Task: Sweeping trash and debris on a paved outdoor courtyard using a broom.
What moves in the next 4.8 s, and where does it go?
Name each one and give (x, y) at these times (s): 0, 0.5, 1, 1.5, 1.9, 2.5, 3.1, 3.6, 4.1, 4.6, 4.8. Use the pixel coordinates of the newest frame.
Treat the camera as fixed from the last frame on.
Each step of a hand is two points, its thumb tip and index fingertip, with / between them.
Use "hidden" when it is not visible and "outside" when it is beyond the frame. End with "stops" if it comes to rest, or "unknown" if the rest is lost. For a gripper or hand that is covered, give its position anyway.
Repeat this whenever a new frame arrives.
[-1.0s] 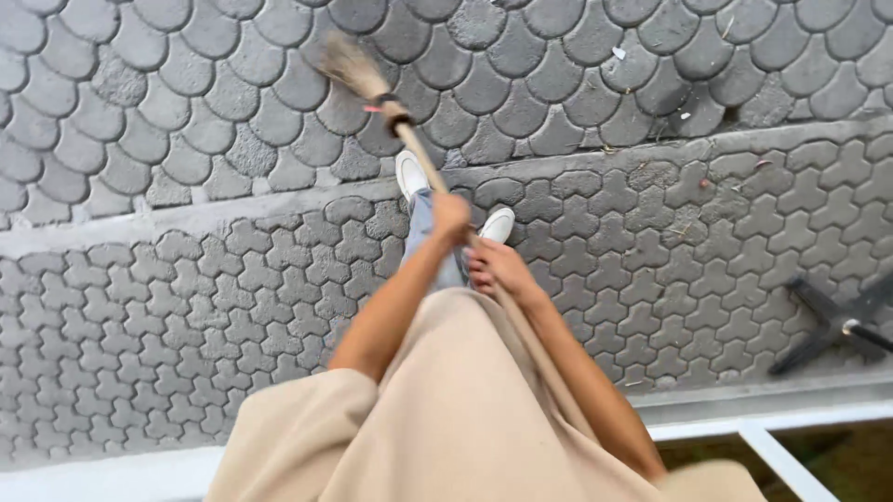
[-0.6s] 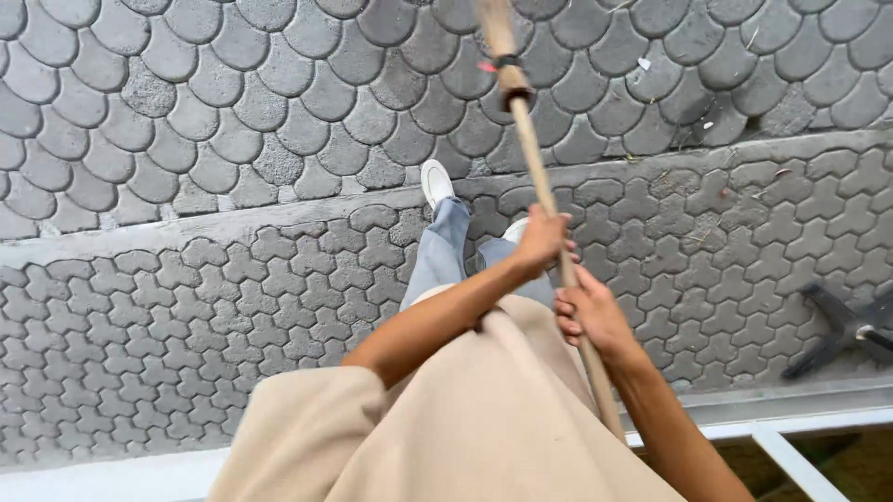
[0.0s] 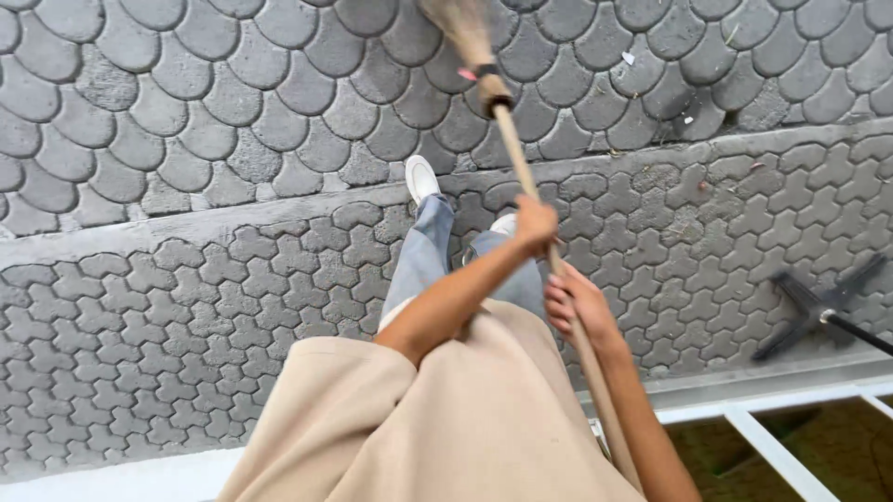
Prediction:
straw broom with wooden handle: (530, 190) (393, 164) (581, 148) (489, 156) (587, 82) (645, 70) (456, 30) outside outside outside outside
left hand: (540, 208)/(527, 204) (412, 166)/(413, 173) (586, 164)/(577, 163) (513, 184)/(494, 187) (595, 105)/(580, 108) (648, 106)/(625, 108) (473, 76)/(462, 73) (518, 12)/(509, 22) (545, 29)/(530, 31) outside outside
right hand: (547, 275)/(549, 255) (437, 225)/(430, 216) (583, 226)/(586, 205) (545, 229)/(534, 219) (637, 171)/(627, 143) (673, 129)/(671, 119) (510, 76)/(502, 71) (540, 42)/(528, 26) (554, 11)/(560, 3) outside outside

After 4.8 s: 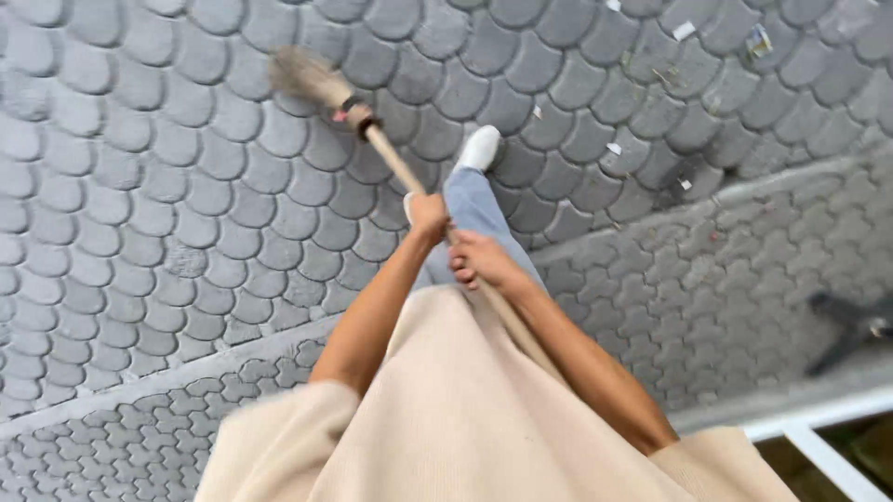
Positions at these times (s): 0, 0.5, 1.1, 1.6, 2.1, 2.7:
straw broom with wooden handle: (416, 190) (473, 141) (575, 107) (355, 129) (516, 37) (369, 24)
left hand: (441, 205)/(442, 212) (496, 165)/(494, 166) (595, 130)/(581, 130) (364, 121)/(370, 130) (546, 83)/(532, 86) (407, 62)/(398, 69)
right hand: (454, 254)/(452, 233) (509, 237)/(507, 201) (596, 185)/(593, 159) (389, 153)/(382, 140) (530, 132)/(542, 105) (388, 67)/(393, 65)

